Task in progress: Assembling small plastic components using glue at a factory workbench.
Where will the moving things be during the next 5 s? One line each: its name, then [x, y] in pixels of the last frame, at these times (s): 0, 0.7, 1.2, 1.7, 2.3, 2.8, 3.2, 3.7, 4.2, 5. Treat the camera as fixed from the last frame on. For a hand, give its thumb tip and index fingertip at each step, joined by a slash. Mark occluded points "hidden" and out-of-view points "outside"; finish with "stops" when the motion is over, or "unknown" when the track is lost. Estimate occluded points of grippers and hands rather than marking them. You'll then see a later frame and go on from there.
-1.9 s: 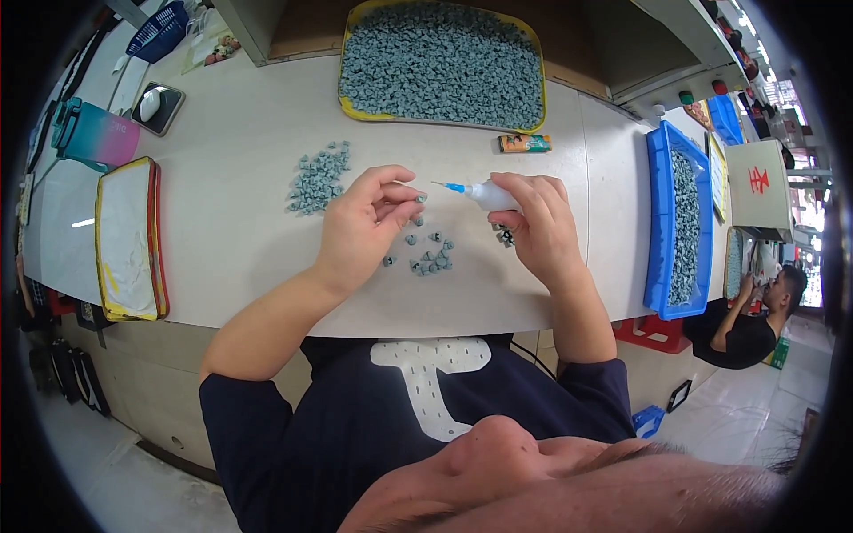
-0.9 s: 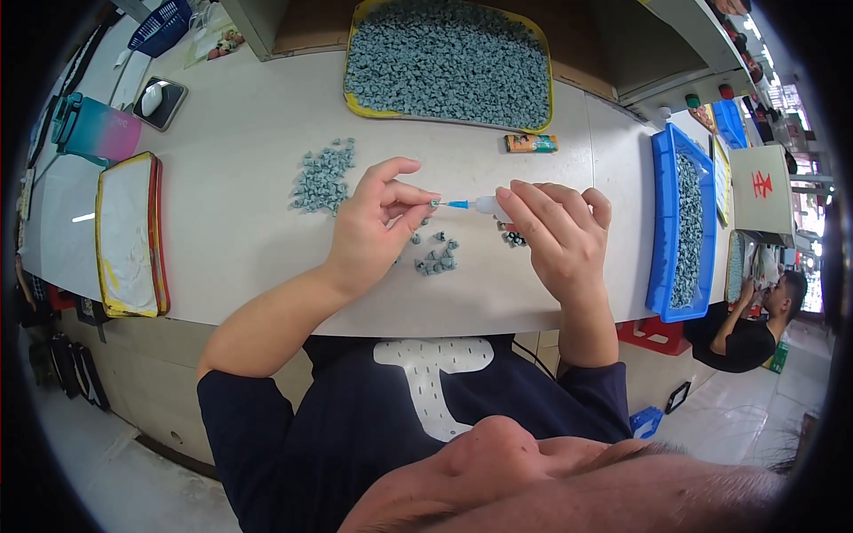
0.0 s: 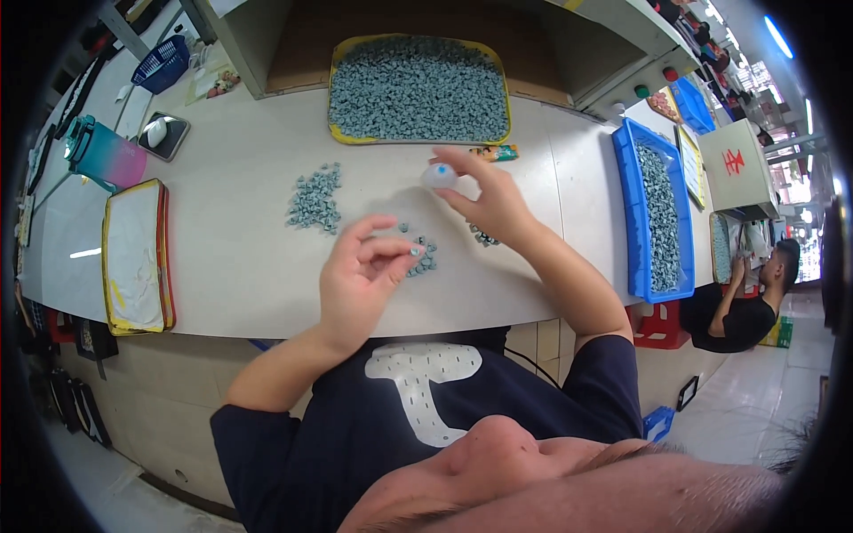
white glue bottle with blue nozzle: [439, 176] [434, 176] [434, 176] [434, 176] [434, 176] [434, 176] [434, 176] [434, 176] [461, 188] [458, 208]
small grey-green plastic piece: [414, 251] [419, 272] [417, 272] [414, 252] [407, 252] [404, 246] [404, 230] [404, 230] hidden hidden
small grey-green plastic piece: hidden hidden hidden hidden hidden hidden hidden [371, 223] [422, 243] [387, 225]
small dark plastic cap: hidden hidden [427, 229] [411, 234] [389, 237] hidden hidden hidden hidden hidden
left hand: [408, 257]/[388, 216] [415, 285]/[391, 249] [403, 274]/[381, 240] [404, 251]/[386, 226] [386, 247]/[367, 223] [375, 244]/[372, 224] [332, 220]/[331, 207] [367, 229]/[366, 214] [421, 249]/[425, 236] [384, 230]/[373, 205]
right hand: [443, 195]/[442, 149] [467, 215]/[481, 211] [433, 233]/[429, 220] [422, 242]/[413, 229] [397, 244]/[393, 238] [395, 237]/[390, 231] [432, 211]/[432, 207] [481, 196]/[483, 182] [460, 201]/[466, 172] [455, 197]/[434, 178]

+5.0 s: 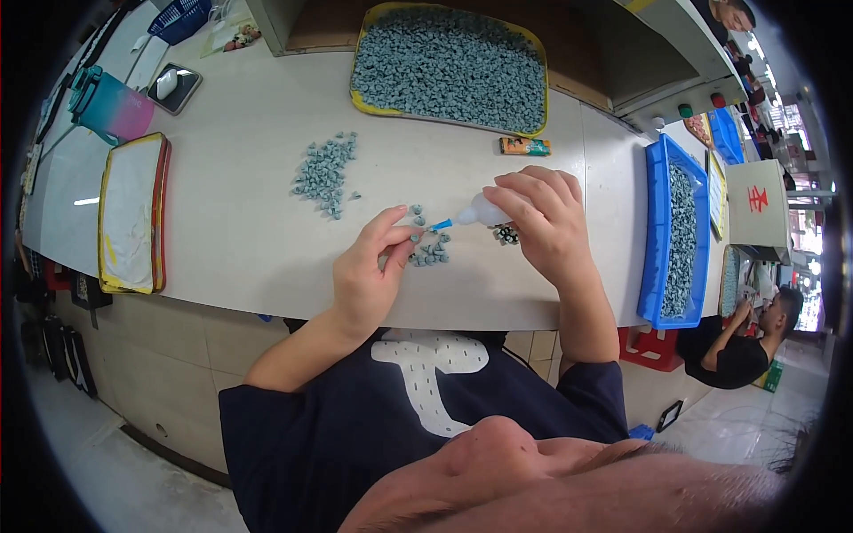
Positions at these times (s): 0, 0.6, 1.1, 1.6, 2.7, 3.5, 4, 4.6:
white glue bottle with blue nozzle: [488, 209] [489, 215] [490, 217] [466, 173] [458, 176] stops
left hand: [409, 241]/[399, 209] [395, 241]/[380, 205] [396, 241]/[377, 204] [418, 248]/[400, 208] [412, 254]/[399, 212] [419, 257]/[405, 222] [412, 254]/[398, 219] [395, 253]/[386, 219]
right hand: [509, 214]/[491, 188] [481, 222]/[458, 203] [484, 221]/[464, 199] [466, 193]/[473, 161] [491, 214]/[494, 207] [446, 239]/[434, 226] [442, 246]/[426, 232] [426, 262]/[400, 241]

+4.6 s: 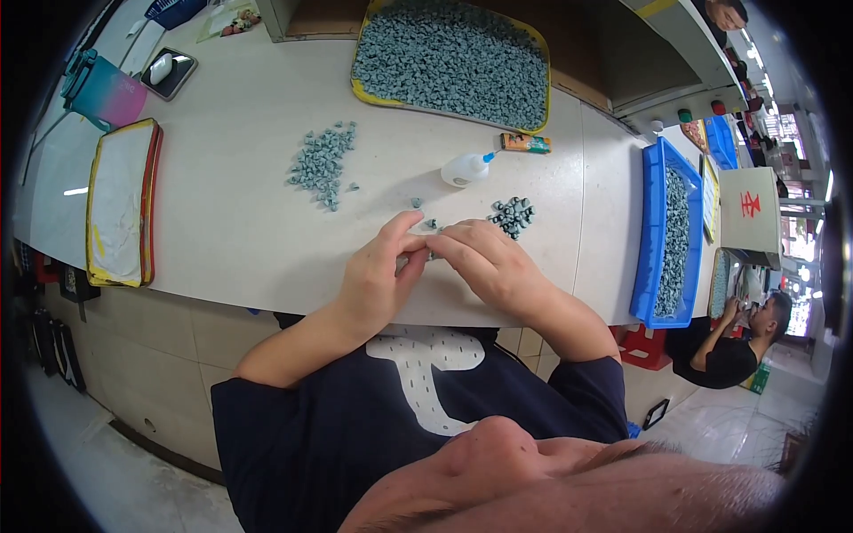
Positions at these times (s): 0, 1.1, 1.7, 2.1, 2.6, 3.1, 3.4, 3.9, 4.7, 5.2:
white glue bottle with blue nozzle: [465, 169] [465, 169] [465, 169] [465, 169] [465, 169] [466, 174] [482, 179] [498, 202] [474, 229] [470, 230]
left hand: [420, 250]/[417, 213] [403, 267]/[392, 243] [394, 259]/[393, 250] [396, 269]/[400, 260] [406, 266]/[411, 252] [341, 219]/[347, 197] [357, 222]/[363, 205] [431, 279]/[440, 275] [354, 224]/[370, 220] [356, 226]/[369, 222]
right hand: [455, 261]/[434, 237] [430, 277]/[421, 262] [420, 258]/[419, 247] [425, 260]/[422, 252] [454, 251]/[455, 239] [471, 205]/[482, 167] [487, 212]/[502, 175] [508, 240]/[526, 204] [452, 259]/[461, 211] [445, 257]/[450, 214]

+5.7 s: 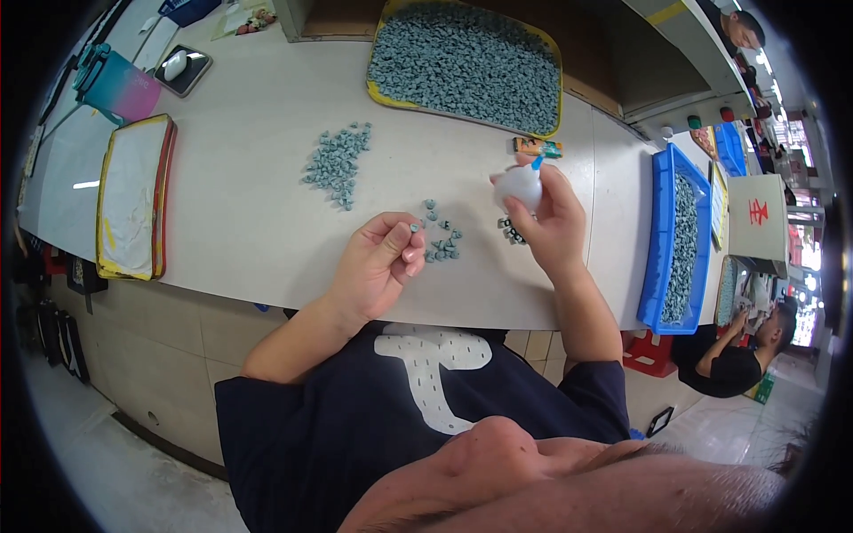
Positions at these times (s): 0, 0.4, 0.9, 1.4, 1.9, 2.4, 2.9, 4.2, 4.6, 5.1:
white glue bottle with blue nozzle: [517, 187] [496, 172] [500, 176] [500, 176] [500, 176] [500, 176] [500, 176] [495, 179] [507, 195] [516, 209]
small grey-green plastic piece: [414, 228] [428, 243] [448, 254] [502, 249] [491, 239] [485, 241] [478, 256] [433, 273] stops
small dark plastic cap: hidden hidden hidden [536, 252] [515, 240] [503, 241] [497, 259] hidden hidden hidden
left hand: [398, 225]/[411, 223] [419, 231]/[437, 239] [446, 247]/[458, 257] [517, 252]/[522, 253] [495, 241]/[501, 236] [485, 245]/[489, 236] [487, 257]/[482, 252] [381, 218]/[378, 199] [397, 224]/[398, 206] [419, 248]/[429, 223]
right hand: [502, 199]/[514, 163] [506, 186]/[514, 152] [529, 215]/[530, 205] [536, 254]/[545, 241] [521, 244]/[528, 236] [509, 244]/[516, 238] [496, 260]/[508, 257] [506, 203]/[523, 175] [526, 219]/[541, 192] [534, 237]/[548, 204]

